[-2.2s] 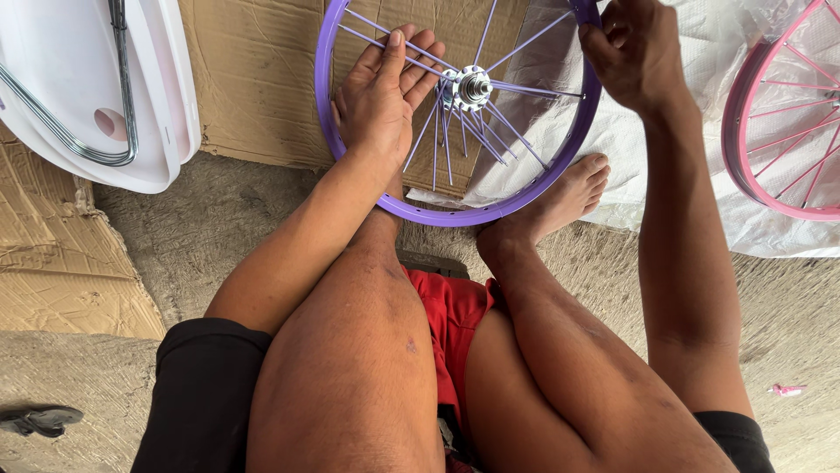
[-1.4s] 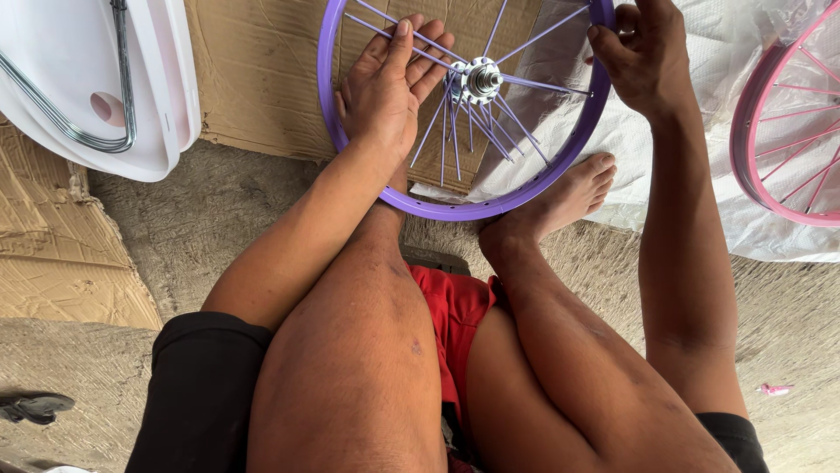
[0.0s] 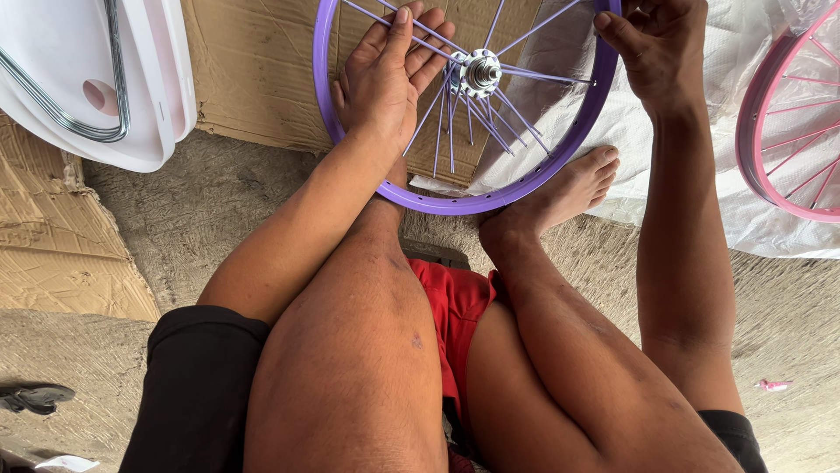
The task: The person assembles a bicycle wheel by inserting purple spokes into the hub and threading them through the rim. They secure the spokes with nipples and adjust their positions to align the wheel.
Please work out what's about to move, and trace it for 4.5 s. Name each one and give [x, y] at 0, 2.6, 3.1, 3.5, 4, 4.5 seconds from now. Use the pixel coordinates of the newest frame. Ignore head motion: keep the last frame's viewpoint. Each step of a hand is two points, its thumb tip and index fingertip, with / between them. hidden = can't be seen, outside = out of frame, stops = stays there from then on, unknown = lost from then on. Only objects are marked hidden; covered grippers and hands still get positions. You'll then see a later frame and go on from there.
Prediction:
purple spoked bicycle wheel: [472, 71] [464, 88] [445, 79] [446, 78] stops
left hand: [399, 20]/[420, 12] [385, 35]/[405, 29] [363, 31]/[381, 24] [364, 29]/[384, 22] [387, 6]/[392, 13] outside/[388, 17]

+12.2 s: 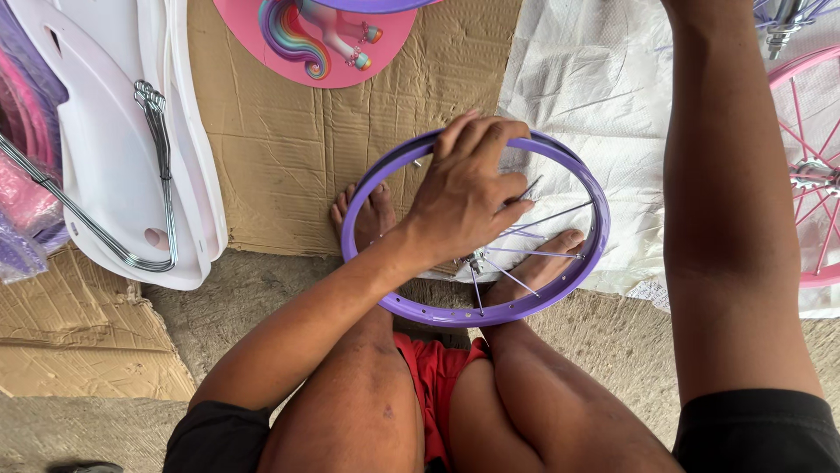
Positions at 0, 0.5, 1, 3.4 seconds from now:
purple spoked bicycle wheel: [475, 236] [464, 222] [462, 225] [468, 203]
left hand: [528, 209]/[510, 196] [503, 192]/[480, 184] [501, 196]/[479, 181] [523, 116]/[523, 117]

